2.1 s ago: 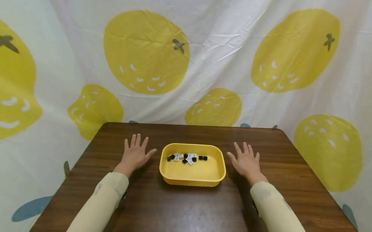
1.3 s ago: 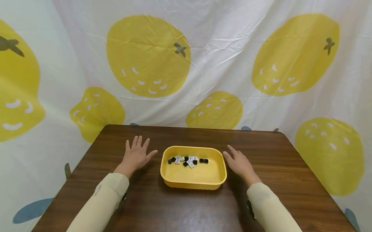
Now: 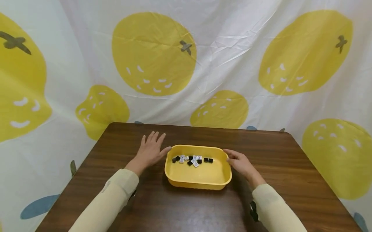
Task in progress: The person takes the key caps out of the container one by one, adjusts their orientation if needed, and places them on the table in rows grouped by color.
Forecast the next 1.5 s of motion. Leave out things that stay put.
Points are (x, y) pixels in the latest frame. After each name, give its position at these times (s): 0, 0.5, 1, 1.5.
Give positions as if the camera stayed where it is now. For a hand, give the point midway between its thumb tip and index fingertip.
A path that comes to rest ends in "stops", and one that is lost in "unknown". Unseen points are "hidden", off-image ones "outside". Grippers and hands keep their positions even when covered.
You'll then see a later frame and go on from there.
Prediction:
left hand: (171, 139) (178, 142) (180, 154) (179, 156)

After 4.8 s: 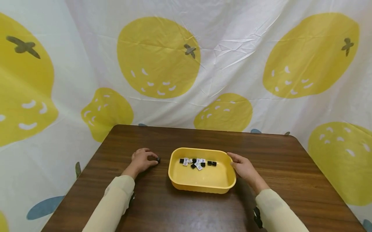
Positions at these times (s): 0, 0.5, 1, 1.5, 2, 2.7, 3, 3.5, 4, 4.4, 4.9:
black key cap: (182, 161) (182, 161) (182, 161) (182, 161) (182, 162) (183, 163) (183, 164) (183, 164) (184, 163) (187, 155) (189, 151)
left hand: (161, 158) (159, 155) (170, 145) (184, 151) (187, 155) (185, 161) (184, 162) (185, 162) (186, 161) (189, 153) (192, 151)

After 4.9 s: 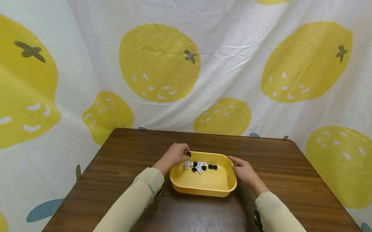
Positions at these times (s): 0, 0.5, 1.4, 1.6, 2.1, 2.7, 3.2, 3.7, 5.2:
black key cap: (189, 154) (188, 154) (187, 153) (188, 151) (187, 153) (183, 147) (159, 150) (153, 161) hidden
left hand: (191, 154) (190, 153) (189, 152) (190, 151) (190, 151) (186, 146) (164, 148) (157, 158) (184, 147)

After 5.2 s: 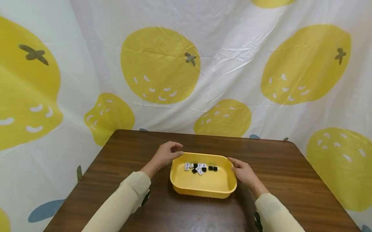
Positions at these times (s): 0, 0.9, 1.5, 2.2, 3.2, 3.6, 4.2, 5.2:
black key cap: (194, 171) (195, 170) (195, 170) (196, 162) (193, 156) (186, 150) (159, 145) (149, 163)
left hand: (185, 148) (197, 166) (195, 170) (198, 161) (197, 155) (190, 148) (164, 143) (153, 160)

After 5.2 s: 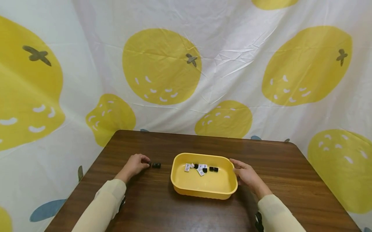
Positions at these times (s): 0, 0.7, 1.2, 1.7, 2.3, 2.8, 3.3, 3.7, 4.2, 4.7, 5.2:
black key cap: (196, 166) (196, 166) (196, 166) (196, 166) (196, 166) (196, 165) (196, 171) (196, 171) (196, 166) (194, 159) (188, 154)
left hand: (154, 161) (155, 160) (156, 157) (182, 148) (199, 160) (196, 165) (197, 165) (197, 168) (197, 164) (196, 158) (191, 153)

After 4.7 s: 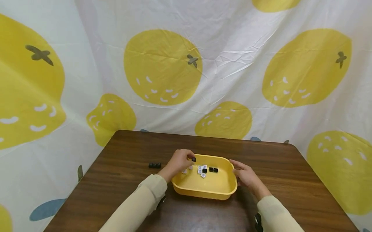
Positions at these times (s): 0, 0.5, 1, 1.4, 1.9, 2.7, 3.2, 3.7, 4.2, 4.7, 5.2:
black key cap: (194, 159) (188, 154) (175, 151) (161, 151) (146, 156) (146, 164) stops
left hand: (196, 159) (191, 154) (179, 149) (165, 149) (151, 154) (150, 162) (151, 162) (155, 155) (181, 148) (204, 160) (205, 165)

